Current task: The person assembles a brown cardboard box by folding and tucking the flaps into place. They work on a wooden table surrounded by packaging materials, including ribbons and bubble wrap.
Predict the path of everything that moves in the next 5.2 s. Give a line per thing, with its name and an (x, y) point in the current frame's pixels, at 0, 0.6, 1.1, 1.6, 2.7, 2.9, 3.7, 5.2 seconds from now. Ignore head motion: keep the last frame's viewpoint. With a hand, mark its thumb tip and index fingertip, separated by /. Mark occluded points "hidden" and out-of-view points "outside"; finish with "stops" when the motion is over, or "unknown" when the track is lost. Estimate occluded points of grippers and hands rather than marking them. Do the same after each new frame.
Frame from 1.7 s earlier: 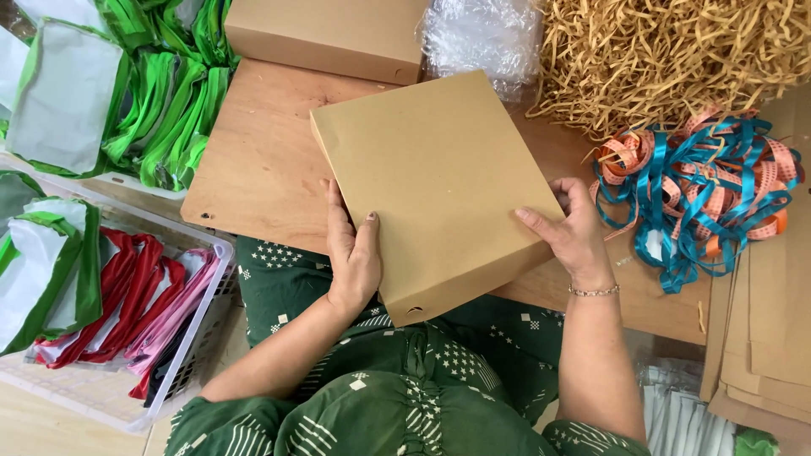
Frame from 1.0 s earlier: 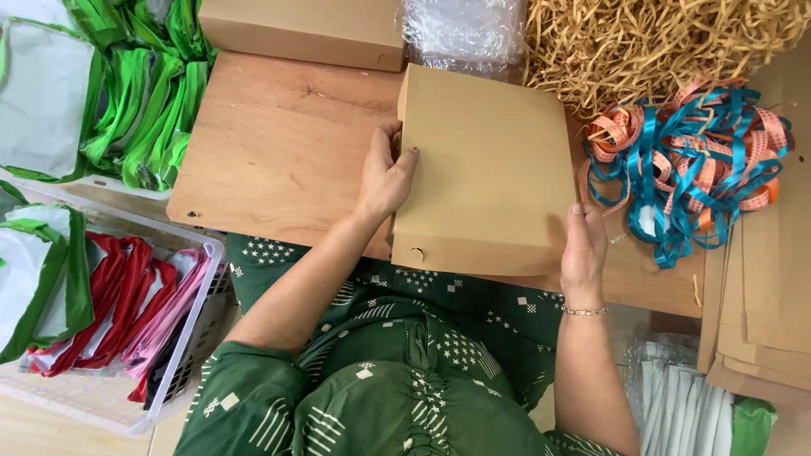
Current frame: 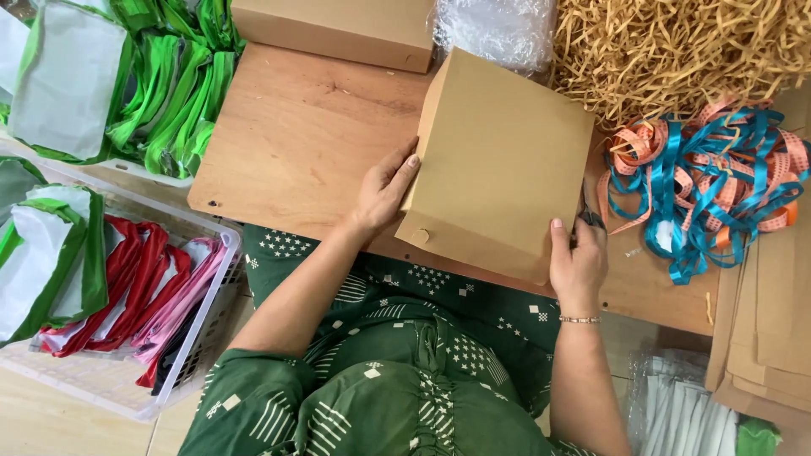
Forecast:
brown cardboard box: (497, 167) (497, 165) (501, 161) (504, 161) (508, 150) (509, 147) (508, 148) (504, 161)
left hand: (415, 161)/(418, 139) (412, 240)/(408, 186) (417, 240)/(416, 227) (419, 242)/(424, 232) (431, 235)/(418, 239) (426, 220)/(388, 179) (424, 206)/(416, 207) (439, 273)/(456, 230)
right hand: (556, 222)/(568, 219) (449, 254)/(463, 207) (459, 253)/(469, 211) (470, 249)/(473, 214) (503, 237)/(505, 205) (510, 233)/(511, 203) (500, 232)/(505, 205) (443, 270)/(449, 251)

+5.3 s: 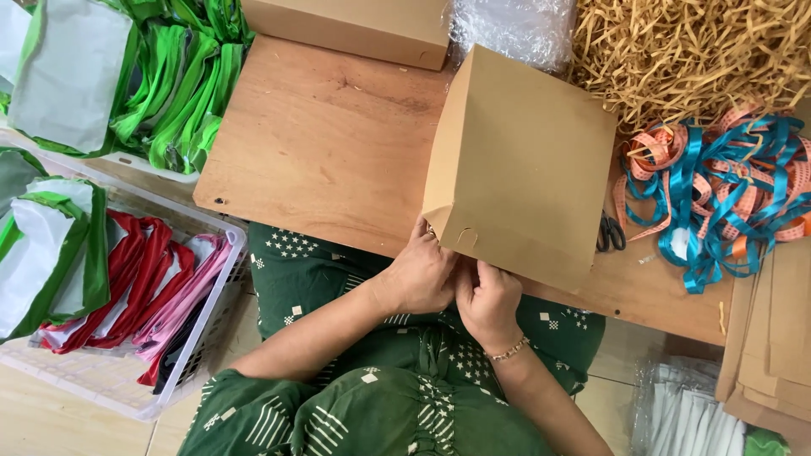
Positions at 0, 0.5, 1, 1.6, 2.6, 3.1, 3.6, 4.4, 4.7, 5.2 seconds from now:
left hand: (449, 276)/(473, 232) (448, 296)/(470, 246) (424, 236)/(425, 217) (419, 214)/(425, 217) (444, 239)/(442, 239) (415, 267)/(439, 233) (460, 251)/(450, 246) (477, 255)/(466, 248) (483, 254)/(465, 247) (495, 254)/(482, 247)
right hand: (465, 260)/(470, 245) (477, 240)/(472, 231) (475, 280)/(467, 246) (471, 287)/(461, 259) (485, 244)/(482, 240) (475, 253)/(471, 243) (465, 283)/(477, 266) (489, 277)/(501, 272) (493, 268)/(498, 264) (505, 265)/(494, 269)

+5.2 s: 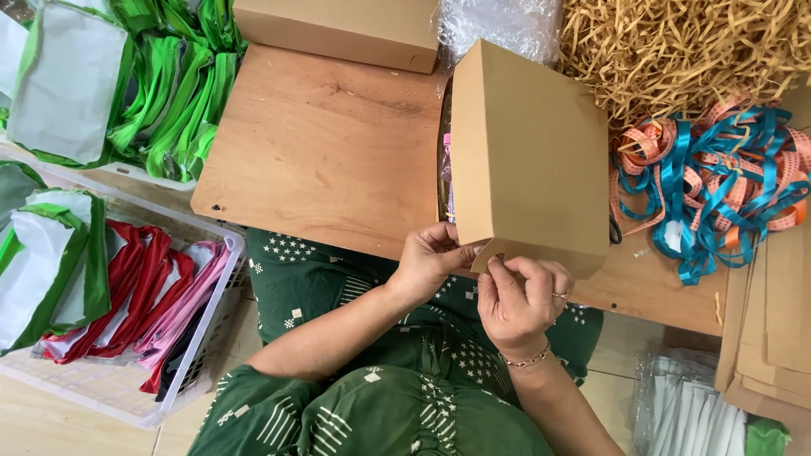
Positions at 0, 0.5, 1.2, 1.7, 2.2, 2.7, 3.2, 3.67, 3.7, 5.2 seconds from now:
left hand: (490, 250)/(478, 244) (484, 253)/(478, 247) (482, 250)/(477, 249) (481, 257)/(468, 260) (480, 254)/(470, 262) (476, 255)/(469, 251) (472, 252)/(458, 247) (483, 254)/(467, 244) stops
right hand: (500, 260)/(490, 265) (496, 259)/(485, 263) (486, 264)/(487, 259) (483, 257)/(483, 257) (478, 263)/(478, 263) (476, 255)/(482, 263) (480, 257)/(489, 261) (489, 252)/(493, 255) (489, 252)/(493, 255) (508, 241)/(510, 225)

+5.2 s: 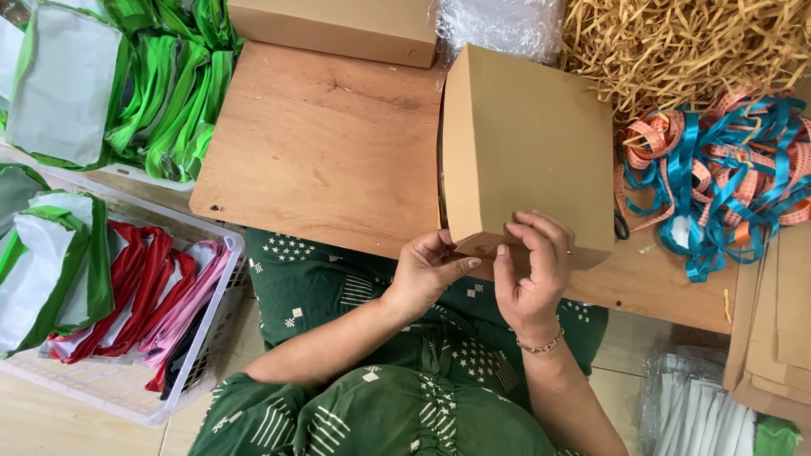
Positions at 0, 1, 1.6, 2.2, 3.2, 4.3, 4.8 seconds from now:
brown cardboard box: (527, 157) (525, 158) (522, 156) (521, 157) (518, 163) (527, 175) (507, 187)
left hand: (482, 258)/(470, 245) (483, 246)/(469, 241) (472, 246)/(453, 207) (422, 214)/(419, 216) (458, 233)/(439, 227) (459, 169)/(451, 162) (455, 107)/(436, 59)
right hand: (507, 241)/(508, 225) (493, 237)/(495, 218) (487, 238)/(485, 220) (481, 245)/(476, 234) (588, 241)/(596, 234) (580, 246)/(601, 231) (589, 225)/(600, 220)

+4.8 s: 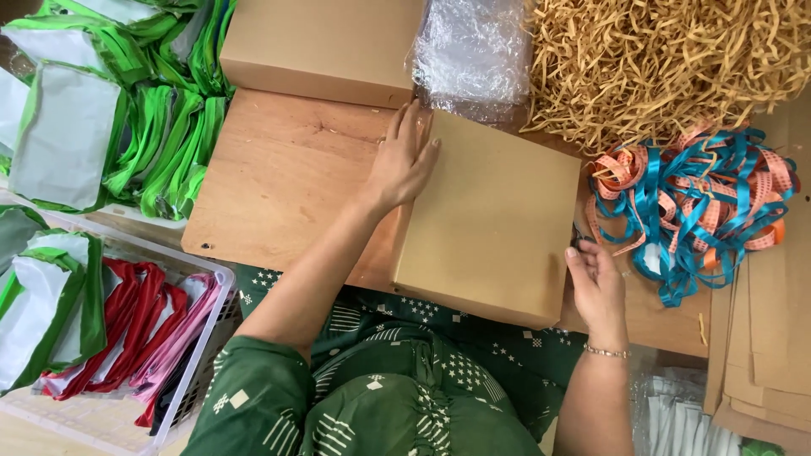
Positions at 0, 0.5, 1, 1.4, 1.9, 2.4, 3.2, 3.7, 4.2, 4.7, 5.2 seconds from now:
brown cardboard box: (488, 218) (488, 220) (473, 206) (470, 208) (481, 194) (488, 196) (487, 193) (490, 192) (489, 191) (490, 194) (502, 202)
left hand: (434, 146)/(416, 103) (443, 125)/(441, 129) (413, 107)/(410, 117) (418, 119)/(397, 116) (419, 102)/(407, 118) (416, 122)/(406, 129) (424, 308)/(404, 227) (435, 281)/(413, 242) (431, 224)/(427, 175) (429, 165)/(419, 112) (416, 127)/(414, 143)
right hand: (568, 252)/(580, 247) (544, 221)/(571, 196) (529, 204)/(548, 175) (559, 259)/(568, 261) (561, 250)/(573, 240) (551, 265)/(596, 251) (452, 281)/(455, 240) (454, 276)/(453, 245) (443, 295)/(443, 249) (529, 265)/(569, 248) (564, 237)/(612, 234)

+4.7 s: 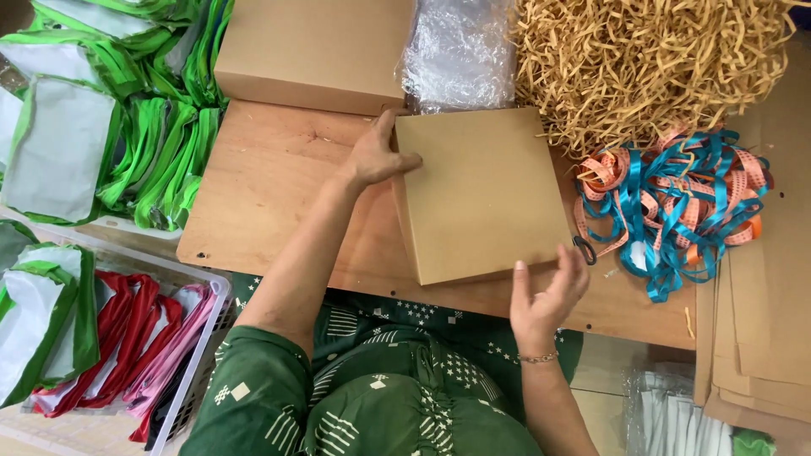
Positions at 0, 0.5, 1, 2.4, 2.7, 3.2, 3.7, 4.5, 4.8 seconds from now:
brown cardboard box: (482, 196) (493, 204) (487, 204) (484, 223) (457, 213) (460, 195) (465, 198) (458, 196) (458, 196)
left hand: (422, 169)/(411, 119) (408, 132)/(406, 148) (414, 164)/(389, 155) (415, 200)/(393, 184) (381, 237)/(357, 226) (395, 270)/(401, 194) (390, 265)/(408, 210) (458, 290)/(476, 245) (461, 268)/(476, 234)
right hand: (522, 264)/(560, 246) (554, 236)/(599, 232) (544, 255)/(599, 245) (536, 269)/(562, 245) (524, 248)/(540, 212) (540, 240)/(538, 227) (544, 278)/(529, 292) (527, 276)/(520, 280) (527, 277)/(519, 282)

